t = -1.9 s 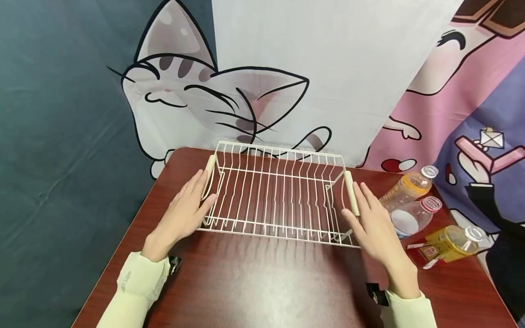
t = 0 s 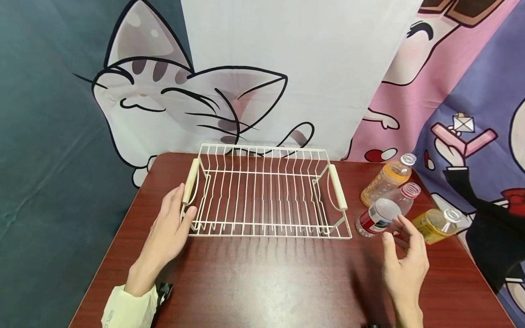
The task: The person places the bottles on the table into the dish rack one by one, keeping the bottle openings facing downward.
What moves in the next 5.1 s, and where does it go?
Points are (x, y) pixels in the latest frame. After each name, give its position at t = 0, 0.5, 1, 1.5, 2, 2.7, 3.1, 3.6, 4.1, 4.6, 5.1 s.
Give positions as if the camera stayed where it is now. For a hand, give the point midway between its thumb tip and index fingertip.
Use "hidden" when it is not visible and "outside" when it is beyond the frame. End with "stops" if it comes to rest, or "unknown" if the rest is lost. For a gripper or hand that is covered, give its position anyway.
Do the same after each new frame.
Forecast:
clear water bottle with red and blue label: (386, 210) (386, 210) (386, 210) (385, 210) (385, 210) (392, 206) (392, 197) (380, 185) (357, 181) (334, 186) (304, 191)
left hand: (186, 195) (189, 210) (190, 217) (192, 221) (192, 220) (192, 222) (192, 222) (192, 222) (192, 219) (215, 203) (257, 198)
right hand: (394, 224) (407, 226) (395, 217) (389, 215) (383, 216) (389, 211) (390, 202) (380, 191) (359, 186) (340, 189) (312, 191)

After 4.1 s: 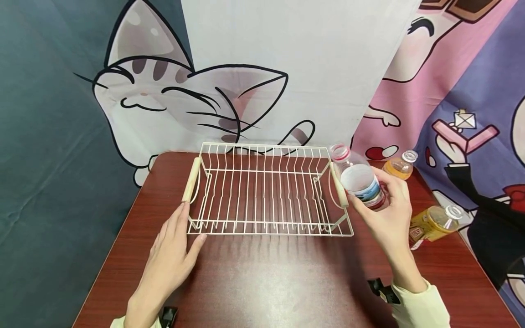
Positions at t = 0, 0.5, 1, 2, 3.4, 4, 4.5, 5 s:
clear water bottle with red and blue label: (359, 179) (336, 183) (305, 188) (288, 194) (284, 179) (287, 182) (282, 180) (277, 172)
left hand: (195, 218) (217, 202) (260, 197) (276, 197) (264, 192) (270, 198) (266, 199) (219, 194)
right hand: (361, 184) (342, 187) (314, 189) (295, 194) (330, 165) (312, 164) (306, 161) (298, 149)

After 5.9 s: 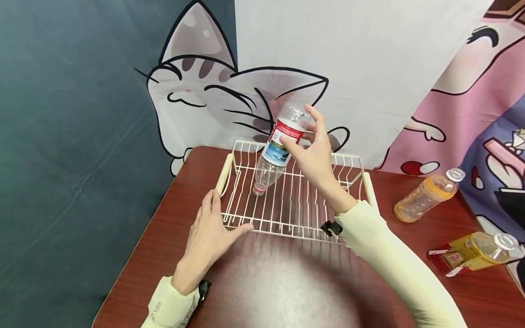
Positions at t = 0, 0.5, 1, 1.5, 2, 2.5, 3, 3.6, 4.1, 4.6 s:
clear water bottle with red and blue label: (280, 147) (269, 140) (260, 138) (258, 141) (253, 149) (251, 152) stops
right hand: (293, 120) (278, 110) (267, 108) (262, 112) (255, 122) (253, 124) (255, 125) stops

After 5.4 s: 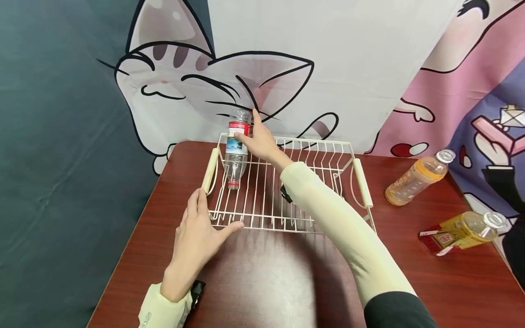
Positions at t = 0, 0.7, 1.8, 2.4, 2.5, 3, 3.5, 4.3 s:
right hand: (243, 117) (262, 117) (427, 232) (471, 268) (479, 270) (486, 260) (464, 237) (455, 231)

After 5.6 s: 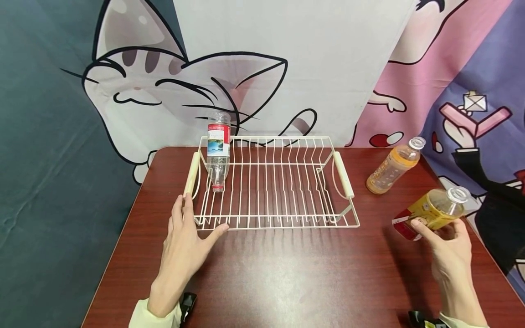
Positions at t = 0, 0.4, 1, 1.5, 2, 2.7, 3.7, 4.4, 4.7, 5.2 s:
bottle with yellow and red label: (429, 214) (423, 202) (390, 187) (352, 192) (328, 197) (313, 206) (305, 187) (304, 180) (301, 178) (293, 172)
left hand: (202, 208) (201, 206) (222, 205) (274, 218) (305, 206) (307, 206) (295, 194) (296, 192) (293, 190) (284, 185)
right hand: (427, 215) (420, 206) (386, 193) (352, 199) (329, 198) (318, 197) (325, 176) (328, 161) (318, 159) (305, 151)

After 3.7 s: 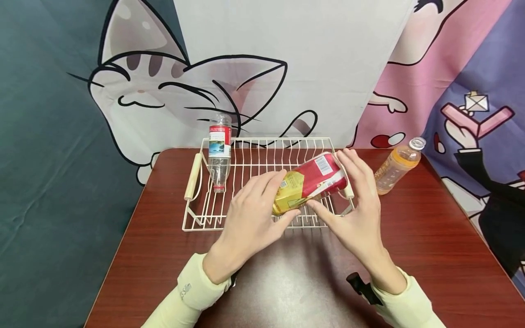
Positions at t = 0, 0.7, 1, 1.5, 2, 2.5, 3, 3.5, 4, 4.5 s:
bottle with yellow and red label: (300, 187) (300, 180) (298, 178) (290, 172) (282, 157) (268, 142) (253, 144) (247, 148) (248, 152) (247, 155)
left hand: (293, 194) (294, 192) (291, 190) (282, 186) (234, 192) (205, 207) stops
right hand: (322, 176) (325, 162) (316, 159) (303, 151) (293, 133) (276, 117) (256, 116) (247, 121) (245, 127) (245, 129)

